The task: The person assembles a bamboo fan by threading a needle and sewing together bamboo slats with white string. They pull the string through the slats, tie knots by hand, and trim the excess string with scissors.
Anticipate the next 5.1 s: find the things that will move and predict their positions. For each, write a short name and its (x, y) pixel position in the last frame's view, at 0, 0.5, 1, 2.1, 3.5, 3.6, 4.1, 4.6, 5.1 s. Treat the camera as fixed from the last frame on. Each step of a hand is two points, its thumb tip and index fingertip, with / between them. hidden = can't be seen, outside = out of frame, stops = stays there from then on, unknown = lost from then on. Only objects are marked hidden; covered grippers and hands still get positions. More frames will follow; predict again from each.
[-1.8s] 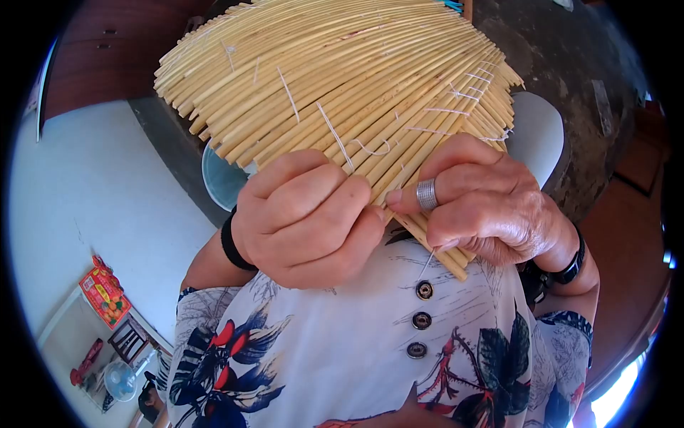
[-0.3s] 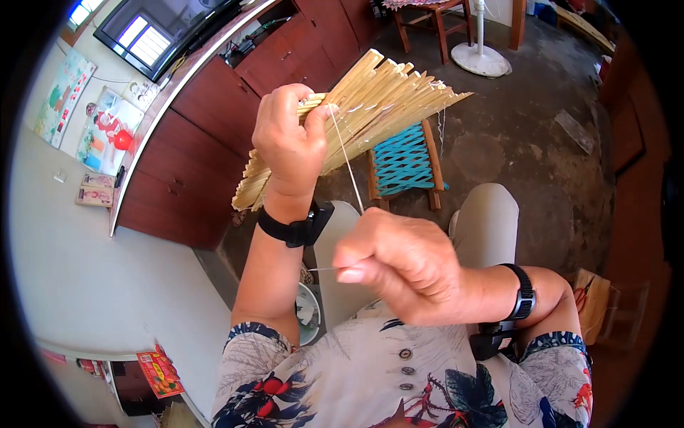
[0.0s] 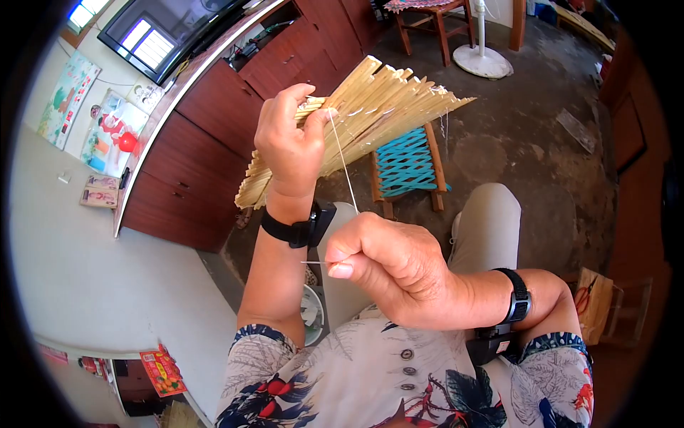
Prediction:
bamboo slat panel: (360, 121) (357, 125) (364, 124) (355, 110) (347, 118) (346, 120) stops
sewing needle: (313, 262) (309, 268) (317, 244) (350, 123) (335, 132) (334, 134) (335, 135) stops
white string: (344, 164) (339, 171) (346, 165) (333, 131) (328, 142) (327, 144) stops
left hand: (317, 105)/(306, 89) (316, 108)/(309, 98) (326, 104)/(316, 92) (314, 111)/(305, 105) (313, 123)/(303, 114) (311, 125)/(302, 115) (314, 126)/(302, 118) stops
right hand: (334, 260)/(338, 262) (330, 270)/(333, 268) (338, 251)/(336, 247) (355, 134)/(353, 137) (343, 141)/(336, 145) (343, 142)/(335, 146) (343, 143)/(341, 151) (343, 146)/(340, 154) (342, 149)/(335, 155)

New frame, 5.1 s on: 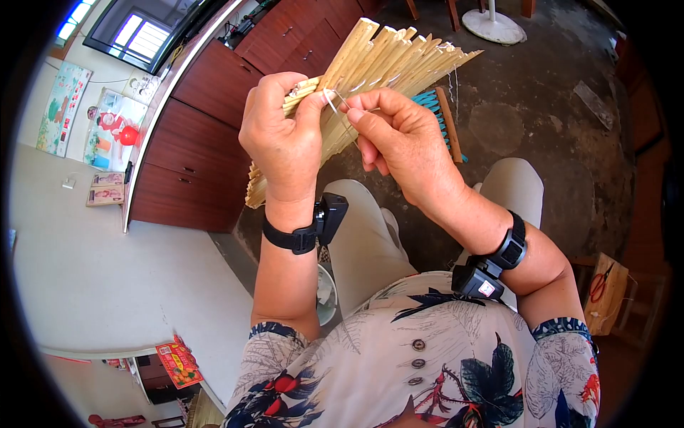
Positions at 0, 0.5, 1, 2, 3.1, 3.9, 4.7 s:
bamboo slat panel: (357, 80) (357, 81) (357, 83) (388, 172) (391, 175) (393, 169) (392, 170)
sewing needle: (341, 96) (343, 97) (346, 101) (433, 219) hidden hidden hidden
white string: (333, 108) (334, 109) (336, 112) (427, 231) (428, 239) (429, 230) (430, 233)
left hand: (318, 88)/(302, 80) (317, 90)/(304, 81) (319, 93)/(305, 85) (404, 212)/(399, 203) (409, 222)/(410, 216) (396, 219)/(401, 211) (405, 220)/(402, 211)
right hand: (353, 106)/(345, 114) (355, 109)/(344, 112) (357, 112)/(346, 115) (439, 226)/(429, 222) (443, 230)/(433, 224) (442, 223)/(436, 211) (444, 228)/(439, 205)

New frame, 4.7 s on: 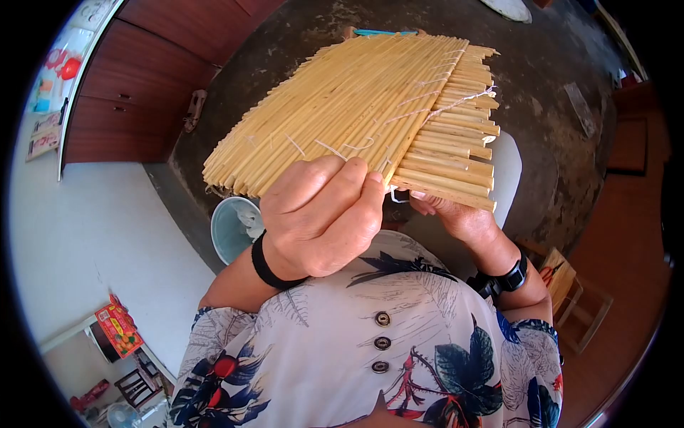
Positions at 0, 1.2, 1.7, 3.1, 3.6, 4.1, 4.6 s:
bamboo slat panel: (369, 112) (366, 117) (368, 117) (327, 163) (331, 172) (373, 86) (357, 110)
white string: (395, 198) (398, 203) (398, 204) hidden hidden (360, 134) (405, 142)
left hand: (372, 183)/(377, 176) (378, 197)/(379, 189) (379, 189)/(386, 187) (326, 233)/(312, 234) (318, 240)/(318, 252) (367, 59)/(363, 16) (410, 57)/(423, 31)
right hand: (414, 194)/(415, 166) (414, 178)/(407, 168) (412, 181)/(404, 174) (437, 231)/(427, 213) (493, 249)/(486, 228) (399, 25)/(374, 17) (446, 44)/(445, 22)

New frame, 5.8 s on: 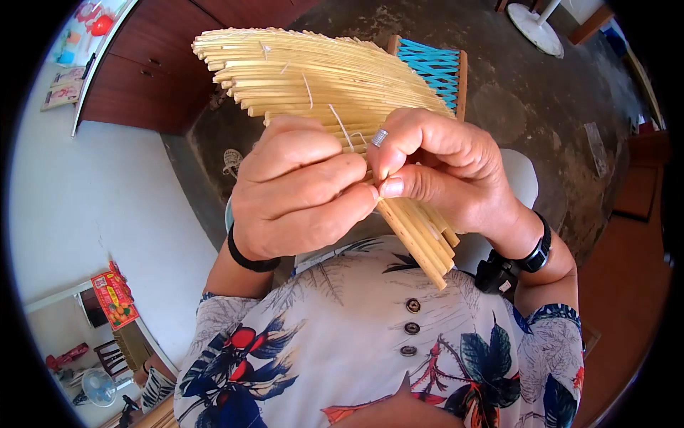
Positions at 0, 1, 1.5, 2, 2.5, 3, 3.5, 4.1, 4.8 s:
bamboo slat panel: (358, 107) (375, 125) (378, 129) (377, 120) (374, 115) (354, 127) (357, 129) (355, 129) (359, 122)
sewing needle: (381, 189) hidden hidden hidden hidden (385, 190) (391, 194) (391, 194) (401, 184)
white string: hidden (456, 155) (444, 150) (425, 93) (395, 90) (414, 192) (413, 195) (409, 197) (414, 189)
left hand: (373, 191)/(368, 189) (375, 217)/(380, 211) (382, 209)/(383, 209) (374, 215)/(380, 208) (378, 212)/(384, 211) (358, 213)/(365, 223) (353, 208)/(364, 214) (354, 203)/(364, 210) (364, 195)/(370, 201)
right hand: (381, 185)/(382, 177) (527, 83)/(511, 90) (522, 23)/(497, 27) outside outside (422, 172)/(406, 163) (430, 185)/(412, 165) (432, 190)/(408, 167) (447, 184)/(421, 158)

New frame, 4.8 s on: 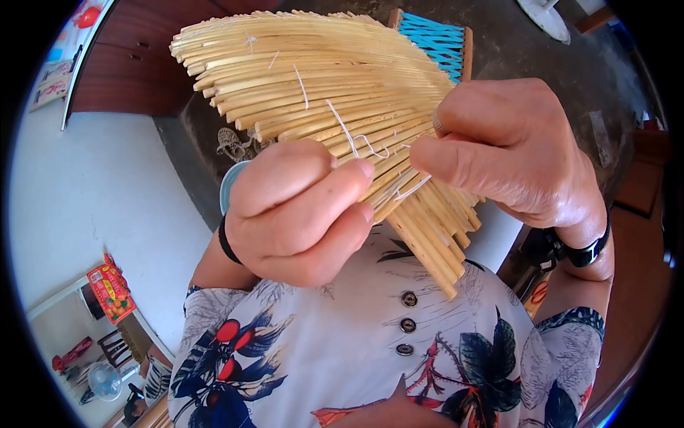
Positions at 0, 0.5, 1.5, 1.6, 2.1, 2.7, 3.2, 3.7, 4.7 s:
bamboo slat panel: (347, 107) outside (452, 96) (450, 95) (468, 110) (456, 92) (449, 96) (463, 96) (452, 96)
sewing needle: (398, 182) (505, 75) hidden hidden hidden hidden (541, 58) (526, 68) (497, 88)
white string: (414, 188) (524, 92) (551, 77) (553, 75) (573, 96) (565, 74) (559, 75) hidden hidden
left hand: (354, 193)/(359, 205) (452, 98)/(468, 46) (495, 56)/(510, 57) (496, 52)/(510, 54) (519, 68)/(539, 66) (503, 49)/(524, 41) (496, 51)/(516, 41) (516, 49)/(540, 37) (489, 40)/(531, 14)
right hand: (452, 183)/(423, 153) (536, 77)/(521, 52) (553, 58)/(535, 40) (552, 59)/(536, 40) (575, 78)/(557, 60) (569, 58)/(540, 34) (572, 62)/(535, 31) (574, 62)/(547, 39) (553, 72)/(551, 69)

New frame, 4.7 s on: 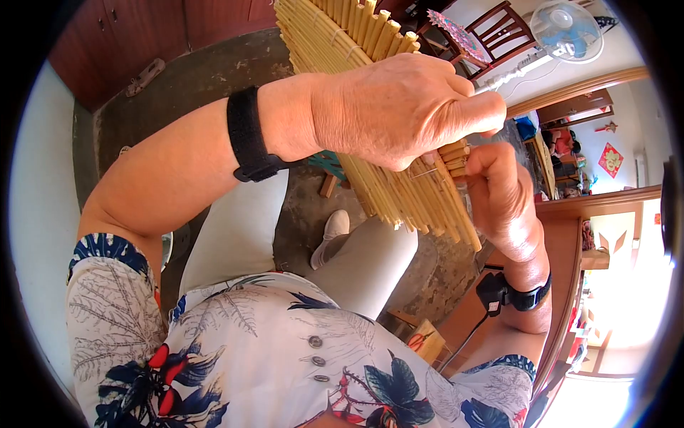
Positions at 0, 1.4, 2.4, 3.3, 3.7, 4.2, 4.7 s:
bamboo slat panel: (385, 174) (454, 127) (319, 182) (333, 182) (345, 191) (383, 167) (336, 203)
white string: hidden (450, 153) (326, 279) (325, 290) (334, 283) (394, 292) (355, 310)
left hand: (428, 135)/(477, 124) (485, 118)/(507, 105) (311, 246)/(325, 248) (317, 246)/(328, 249) (330, 243)/(352, 239) (367, 226)/(401, 217) (313, 276)/(351, 264)
right hand: (471, 165)/(474, 165) (400, 242)/(404, 235) (333, 342)/(331, 335) (341, 330)/(337, 335) (351, 328)/(343, 329) (398, 369)/(399, 364) (393, 337)/(385, 340)

